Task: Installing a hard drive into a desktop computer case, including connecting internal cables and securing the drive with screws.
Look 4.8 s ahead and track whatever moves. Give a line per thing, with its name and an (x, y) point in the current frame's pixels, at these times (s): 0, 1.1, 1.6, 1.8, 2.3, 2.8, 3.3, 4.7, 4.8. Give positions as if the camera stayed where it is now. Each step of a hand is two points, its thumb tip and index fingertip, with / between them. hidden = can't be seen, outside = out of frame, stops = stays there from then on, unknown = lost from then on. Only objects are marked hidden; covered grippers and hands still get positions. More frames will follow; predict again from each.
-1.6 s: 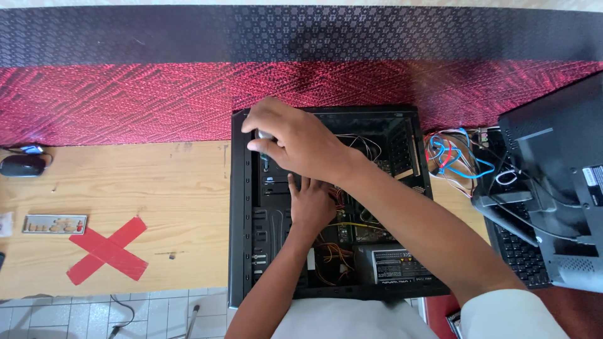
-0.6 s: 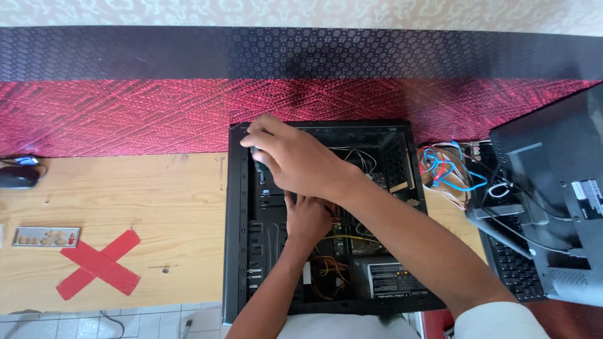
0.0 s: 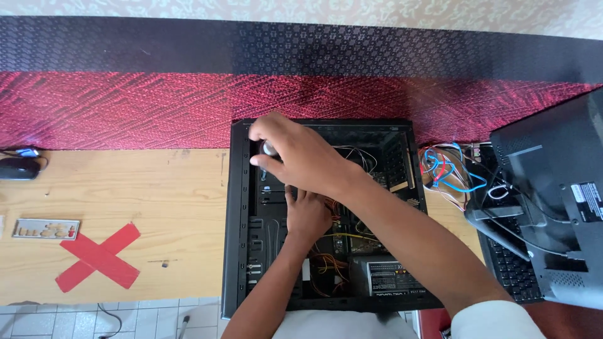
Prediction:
green-handled screwdriver: (268, 155) (263, 162) (264, 159) (262, 161) (265, 156) (266, 152) (263, 159) (254, 161) (253, 160)
right hand: (254, 161)/(256, 141) (257, 158)/(248, 142) (260, 157)/(252, 140) (260, 155)/(244, 143) (256, 161)/(253, 145) (262, 156)/(256, 142) (269, 152)/(246, 143) (248, 152)/(241, 142) (253, 150)/(238, 143)

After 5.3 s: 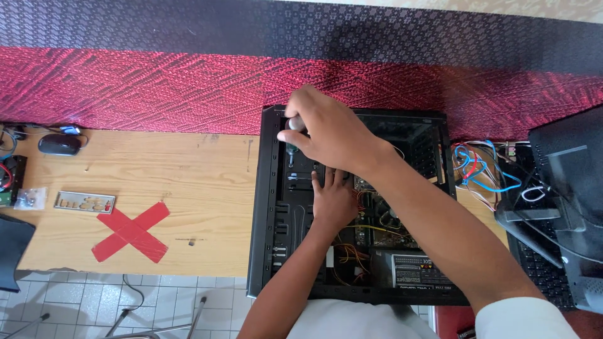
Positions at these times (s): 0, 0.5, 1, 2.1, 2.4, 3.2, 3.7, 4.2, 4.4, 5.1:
right hand: (285, 135)/(288, 117) (299, 135)/(283, 120) (289, 140)/(287, 122) (297, 131)/(283, 122) (298, 128)/(284, 112) (291, 139)/(281, 127) (284, 152)/(279, 134) (268, 134)/(283, 153) (275, 121)/(289, 144) (277, 148)/(288, 138)

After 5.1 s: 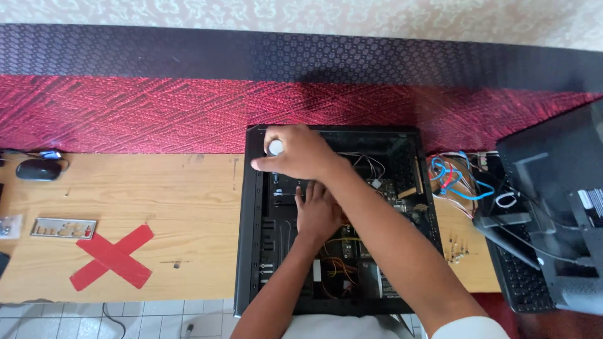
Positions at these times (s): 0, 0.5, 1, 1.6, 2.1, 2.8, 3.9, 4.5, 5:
green-handled screwdriver: (276, 154) (284, 157) (356, 146) (392, 216) (332, 170) (299, 161) (288, 161) (284, 162) (278, 158)
left hand: (335, 206)/(334, 190) (332, 206)/(332, 198) (332, 205)/(332, 202) (322, 201)/(328, 191) (270, 181)/(277, 174) (277, 180)/(281, 172) (274, 183)/(278, 177) (275, 183)/(278, 178) (282, 171)/(288, 159)
right hand: (257, 164)/(268, 154) (273, 158)/(275, 151) (369, 197)/(364, 165) (389, 248)/(388, 222) (338, 180)/(349, 159) (298, 167)/(301, 151) (288, 164)/(287, 153) (285, 165)/(283, 156) (273, 156)/(281, 144)

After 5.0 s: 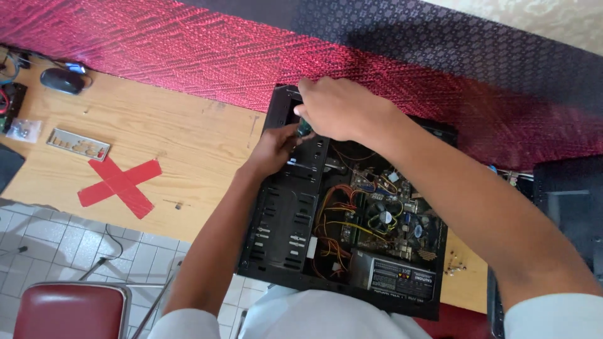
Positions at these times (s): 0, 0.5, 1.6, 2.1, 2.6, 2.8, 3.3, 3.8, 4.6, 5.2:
green-handled screwdriver: (303, 126) (297, 117) (312, 131) (310, 128) (306, 124) (307, 120) (308, 109) (302, 122) (308, 125) (303, 118)
left hand: (302, 142)/(312, 130) (299, 141)/(295, 134) (343, 195)/(339, 183) (337, 194)/(335, 184) (335, 196)/(332, 186) (337, 194)/(335, 187) (335, 195)/(333, 186) (337, 193)/(334, 184) (338, 190)/(331, 186) (339, 188)/(331, 183)
right hand: (299, 123)/(309, 112) (291, 122)/(289, 91) (322, 128)/(296, 93) (311, 118)/(314, 109) (319, 140)/(297, 106) (290, 126)/(300, 99) (290, 129)/(298, 90) (312, 123)/(297, 95) (319, 121)/(299, 108) (289, 129)/(304, 90)

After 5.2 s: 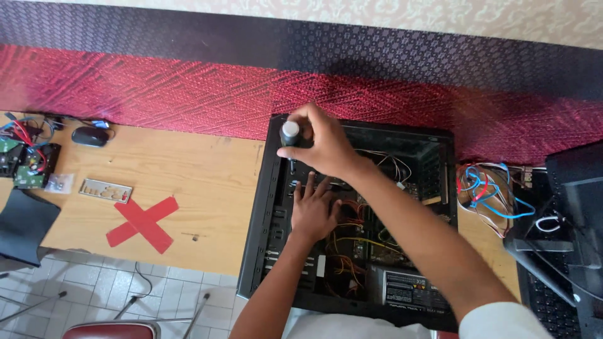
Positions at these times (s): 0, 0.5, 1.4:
right hand: (280, 152)/(289, 115) (308, 121)/(290, 114) (300, 115)/(293, 118)

